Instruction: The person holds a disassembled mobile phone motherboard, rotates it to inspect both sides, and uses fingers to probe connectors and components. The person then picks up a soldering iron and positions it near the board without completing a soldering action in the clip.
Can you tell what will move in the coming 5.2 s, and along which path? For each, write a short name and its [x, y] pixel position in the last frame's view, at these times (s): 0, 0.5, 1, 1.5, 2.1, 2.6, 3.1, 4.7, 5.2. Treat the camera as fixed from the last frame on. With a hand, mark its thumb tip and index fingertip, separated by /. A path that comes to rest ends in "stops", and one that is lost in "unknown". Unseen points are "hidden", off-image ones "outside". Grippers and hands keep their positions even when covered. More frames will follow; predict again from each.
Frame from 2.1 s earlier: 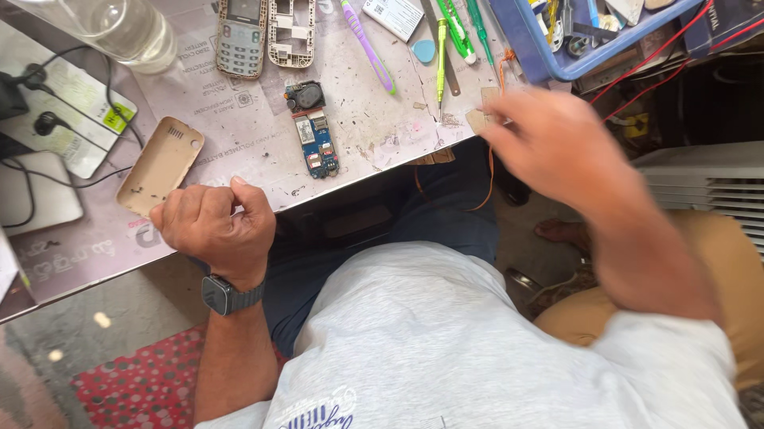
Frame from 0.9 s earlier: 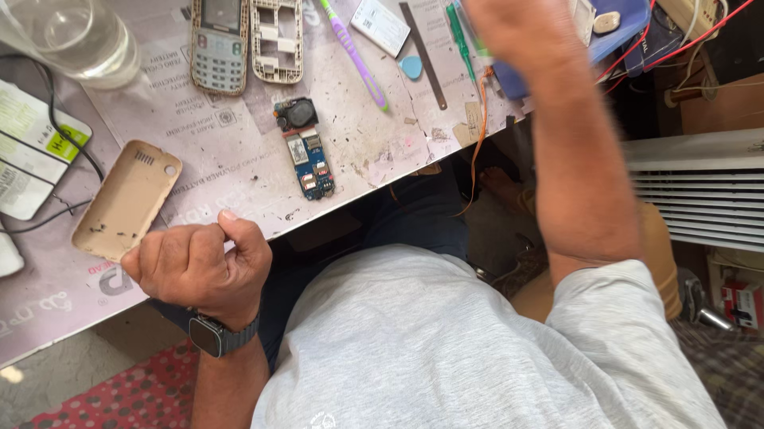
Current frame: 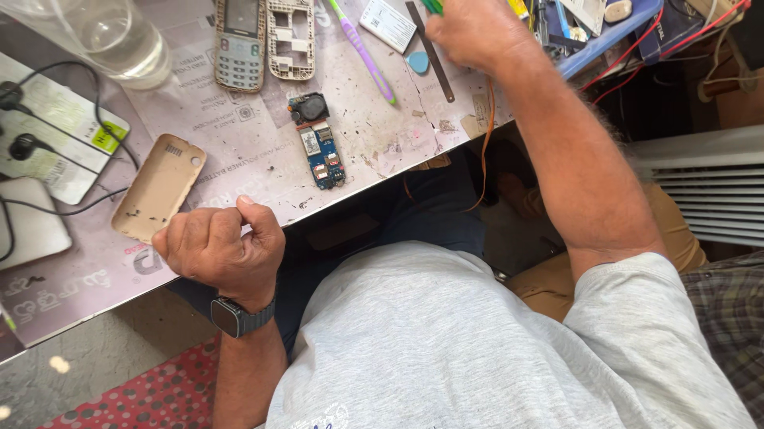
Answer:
yellow-green precision screwdriver: hidden outside [424, 16] [425, 36] outside hidden hidden [627, 116] hidden
bright green utility knife: [432, 6] [421, 1] [436, 36] [426, 51] outside hidden hidden [615, 97] hidden
dark green tester screwdriver: [437, 12] outside [426, 31] [417, 32] outside hidden hidden hidden hidden
blue plastic opening pick: [417, 62] [417, 62] [412, 64] [416, 74] [514, 8] hidden hidden hidden hidden
grey soldering station box with coil holder: hidden hidden hidden hidden hidden hidden hidden [686, 266] [532, 255]
grey soldering iron: hidden hidden hidden hidden hidden hidden hidden [745, 210] [565, 183]
left hand: [239, 201]/[243, 232] [241, 199]/[245, 229] [239, 202]/[244, 233] [239, 205]/[238, 236] [235, 204]/[238, 232] [243, 196]/[245, 228] [207, 214]/[213, 252] [669, 258]/[663, 230] [510, 266]/[503, 224]
right hand: [432, 24]/[439, 26] [422, 29]/[437, 15] [416, 72]/[430, 51] [416, 84]/[424, 50] [520, 16]/[520, 4] outside outside [654, 297]/[682, 294] [672, 254]/[688, 144]

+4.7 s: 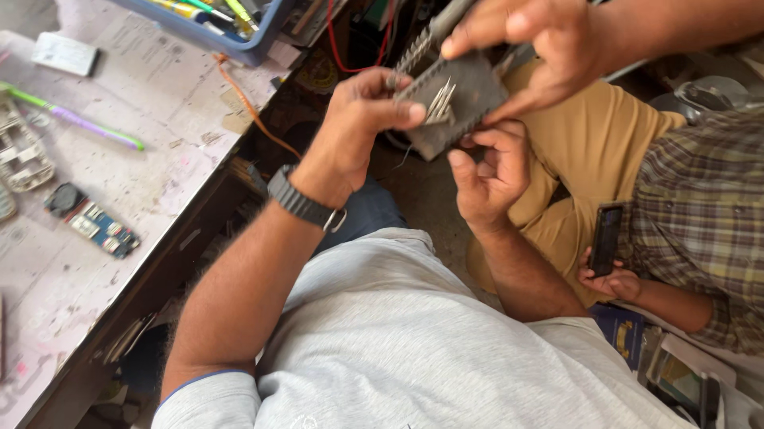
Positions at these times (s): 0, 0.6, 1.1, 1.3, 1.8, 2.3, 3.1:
grey soldering station box with coil holder: [451, 105] [284, 187] [300, 176] [328, 172] [389, 127] [543, 90] [442, 75]
grey soldering iron: [448, 18] [245, 107] [308, 97] hidden hidden hidden hidden
left hand: [415, 109]/[411, 86] [247, 212]/[250, 175] [265, 175]/[252, 141] [323, 164]/[292, 129] [352, 104]/[353, 94] [370, 133]/[358, 140] outside/[42, 265]
right hand: [453, 152]/[479, 132] [378, 107]/outside [358, 226]/[261, 116] [354, 195]/[259, 120] [425, 161]/[380, 85] [550, 164]/[515, 160] [473, 147]/[456, 118]

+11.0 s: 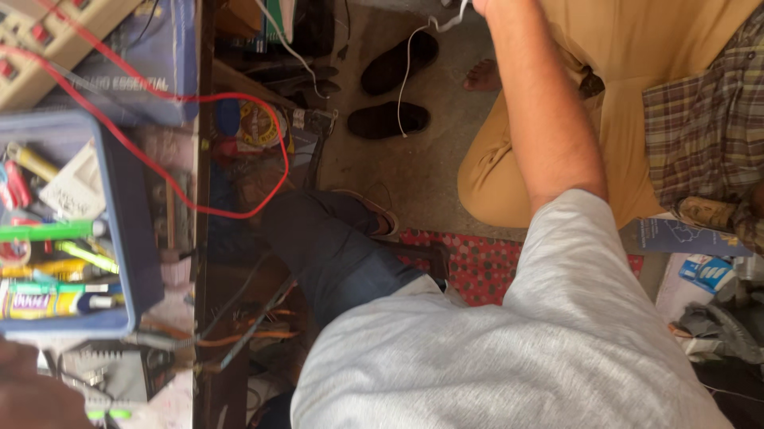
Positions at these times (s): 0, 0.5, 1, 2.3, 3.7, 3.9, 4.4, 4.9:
left hand: [12, 354]/[30, 348] outside/[17, 350] [18, 291]/[46, 294] [53, 321]/outside outside outside [152, 344]/[117, 346] [156, 345]/[118, 351]

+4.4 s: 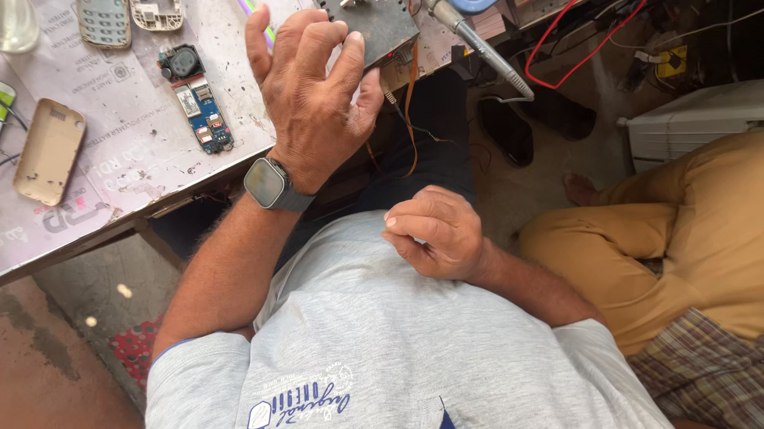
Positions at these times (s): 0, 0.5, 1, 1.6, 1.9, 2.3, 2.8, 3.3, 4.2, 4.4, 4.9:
grey soldering iron: [475, 42] [475, 42] [477, 54] [459, 51] [457, 36] stops
left hand: [363, 75]/[360, 41] [358, 79]/[356, 45] [367, 68]/outside [340, 88]/outside [105, 109]/outside outside outside outside outside outside outside
right hand: [383, 229]/[392, 221] [446, 206]/[464, 203] [476, 92]/[487, 75] [462, 94]/[475, 73] [470, 117]/[522, 80] [367, 222]/[385, 201] [194, 174]/[184, 131] [114, 134]/[105, 128] outside outside outside

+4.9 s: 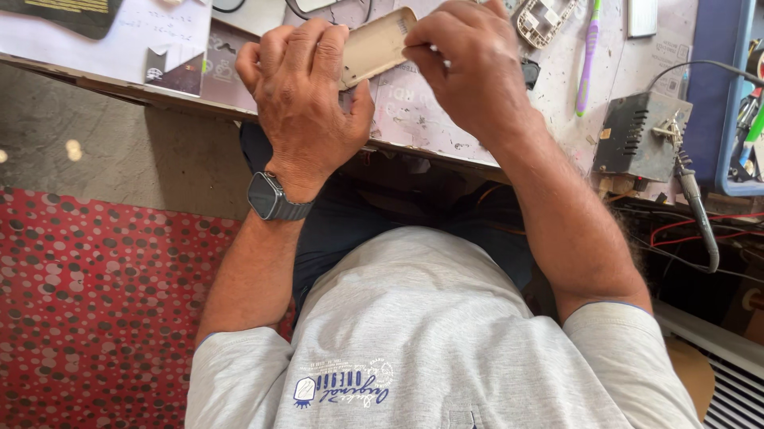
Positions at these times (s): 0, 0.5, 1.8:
left hand: [359, 81]/[339, 31] [353, 82]/[334, 25] [393, 105]/[386, 56]
right hand: [416, 43]/[420, 45] [516, 111]/[531, 98] [552, 148]/[558, 147]

